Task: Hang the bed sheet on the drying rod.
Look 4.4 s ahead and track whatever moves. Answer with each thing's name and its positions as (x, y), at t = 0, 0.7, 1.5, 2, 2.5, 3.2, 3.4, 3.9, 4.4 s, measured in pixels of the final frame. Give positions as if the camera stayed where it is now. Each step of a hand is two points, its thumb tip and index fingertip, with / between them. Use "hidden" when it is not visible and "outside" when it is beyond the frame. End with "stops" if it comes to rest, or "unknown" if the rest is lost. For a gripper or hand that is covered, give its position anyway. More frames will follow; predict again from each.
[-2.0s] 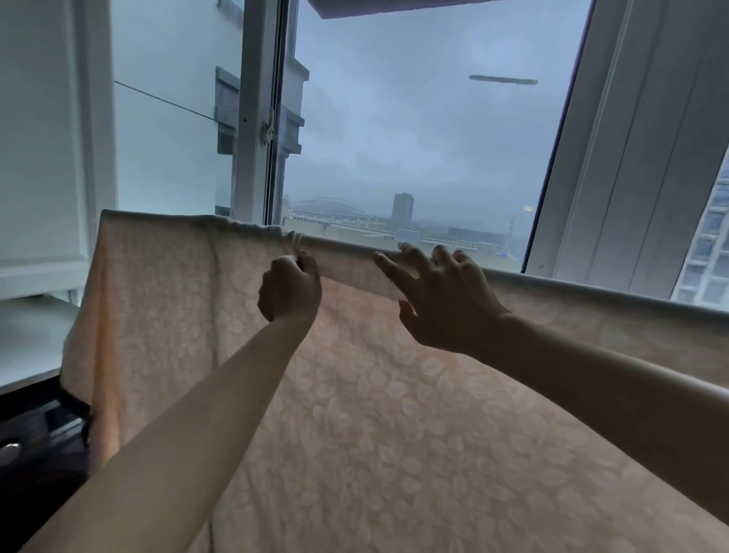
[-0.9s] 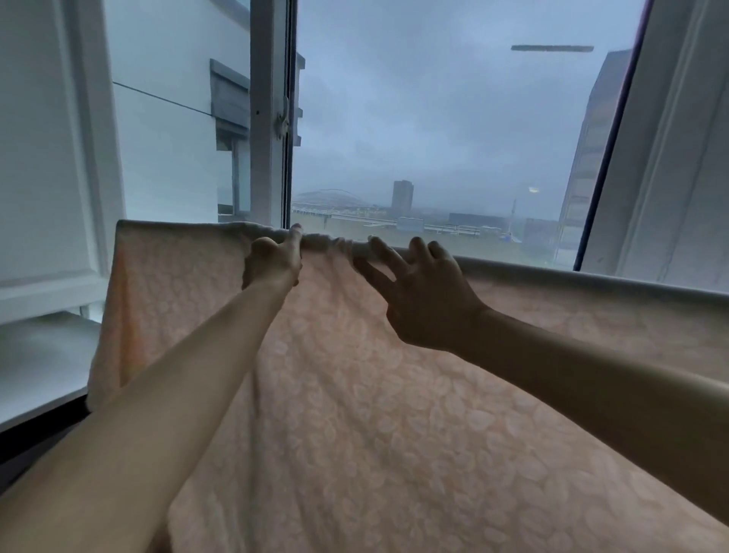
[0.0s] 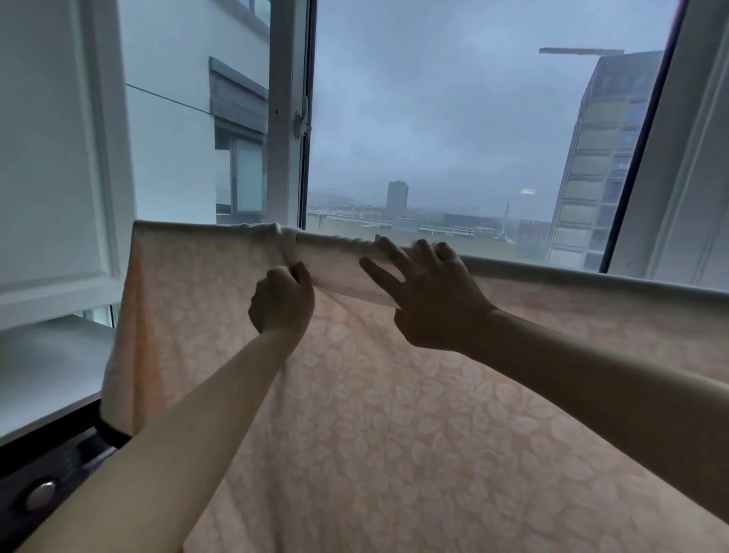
peach leaf-patterned bed sheet: (399, 405) (356, 393) (333, 367) (317, 362) (299, 359) (293, 354) (290, 355) (276, 346) (253, 339)
left hand: (296, 258)/(304, 288) (287, 275)/(294, 298) (211, 221)/(209, 240) (208, 264)/(209, 292) (222, 266)/(218, 286) (195, 209)/(204, 235) (192, 215)/(197, 233) (165, 235)/(168, 255) (169, 241)/(176, 264)
right hand: (403, 304)/(377, 256) (323, 294)/(327, 247) (310, 290)/(309, 239) (279, 285)/(275, 241) (254, 274)/(253, 233) (249, 269)/(232, 227) (248, 264)/(231, 223) (227, 256)/(222, 222) (192, 259)/(183, 227)

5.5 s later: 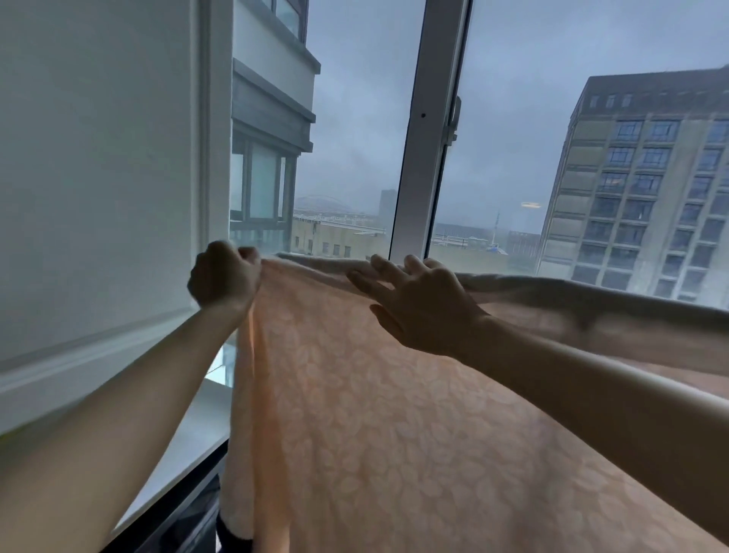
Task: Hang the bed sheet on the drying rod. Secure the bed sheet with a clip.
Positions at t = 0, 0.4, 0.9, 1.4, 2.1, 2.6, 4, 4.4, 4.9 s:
peach leaf-patterned bed sheet: (456, 422) (441, 421) (441, 416) (423, 420) (438, 428) (521, 497) stops
left hand: (246, 245)/(239, 263) (259, 281)/(251, 307) (273, 262)/(278, 271) (230, 272)/(235, 276) (253, 322)/(257, 323) (183, 455)/(185, 454) unknown
right hand: (374, 304)/(356, 265) (351, 303)/(338, 264) (357, 281)/(338, 263) (338, 265)/(330, 264) (350, 286)/(341, 268) (283, 410)/(276, 377) outside outside outside

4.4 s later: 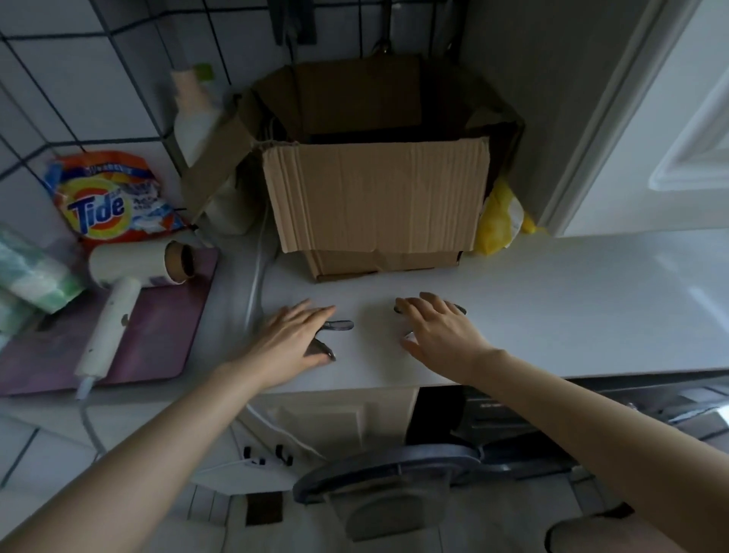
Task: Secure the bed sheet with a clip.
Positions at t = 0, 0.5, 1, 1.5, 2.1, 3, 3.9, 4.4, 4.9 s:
metal spring clip: (325, 335) (340, 333) (404, 315) (513, 404) outside hidden hidden hidden hidden
metal spring clip: (410, 319) (422, 324) (502, 335) (604, 463) outside hidden hidden hidden hidden
left hand: (336, 354)/(336, 298) (366, 348)/(347, 305) (428, 337)/(405, 277) (517, 444)/(511, 385) outside unknown
right hand: (406, 344)/(406, 304) (413, 346)/(418, 299) (485, 349)/(500, 293) (577, 470)/(637, 436) outside unknown

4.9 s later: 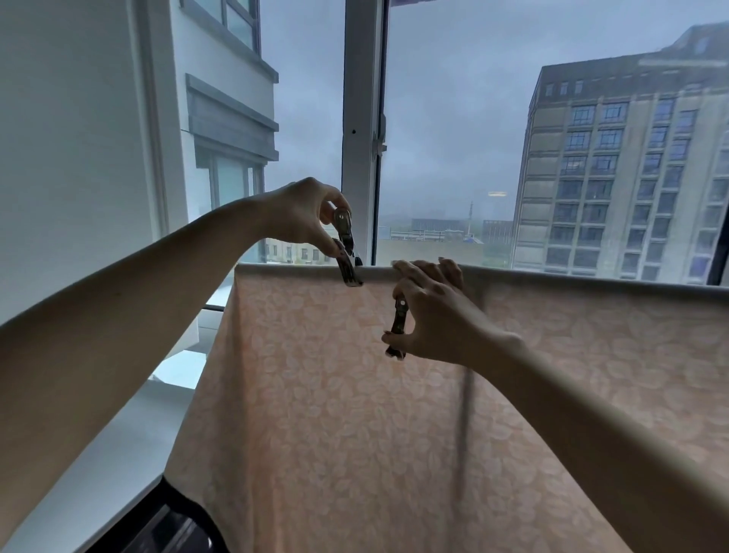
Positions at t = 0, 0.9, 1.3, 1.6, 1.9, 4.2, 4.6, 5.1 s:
metal spring clip: (398, 328) (447, 336) (517, 356) (602, 348) outside hidden hidden hidden
left hand: (342, 257)/(349, 218) (427, 277)/(436, 257) (497, 279)/(508, 261) (549, 290)/(574, 264) (641, 302)/(677, 275) outside outside outside
right hand: (380, 336)/(396, 298) (429, 353)/(450, 309) (494, 367)/(521, 317) (564, 368)/(598, 312) (693, 397)/outside unknown

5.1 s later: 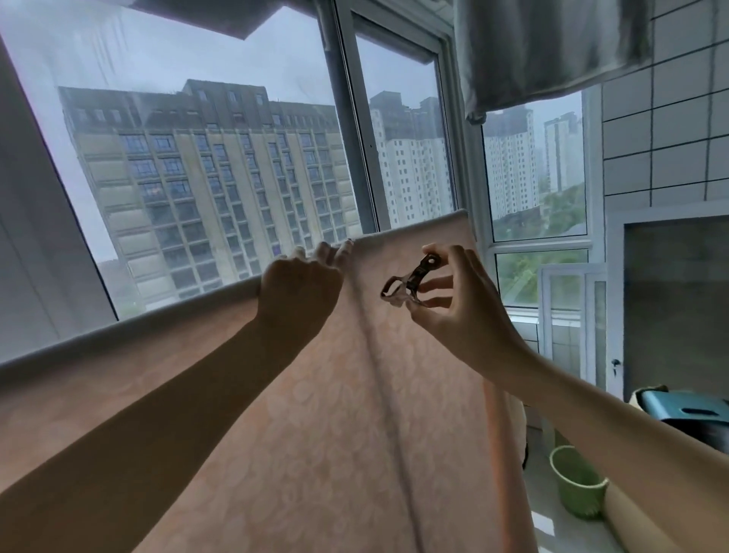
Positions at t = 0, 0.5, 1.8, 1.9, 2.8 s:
metal spring clip: (410, 282) (453, 240) (434, 213) (435, 213) (441, 204)
left hand: (324, 265)/(346, 235) (393, 237)/(379, 228) (409, 233)/(393, 225) (408, 232)/(392, 223) (326, 275)/(312, 248)
right hand: (402, 301)/(422, 248) (450, 264)/(450, 214) (441, 218)/(422, 185) (439, 221)/(421, 186) (390, 258)/(372, 235)

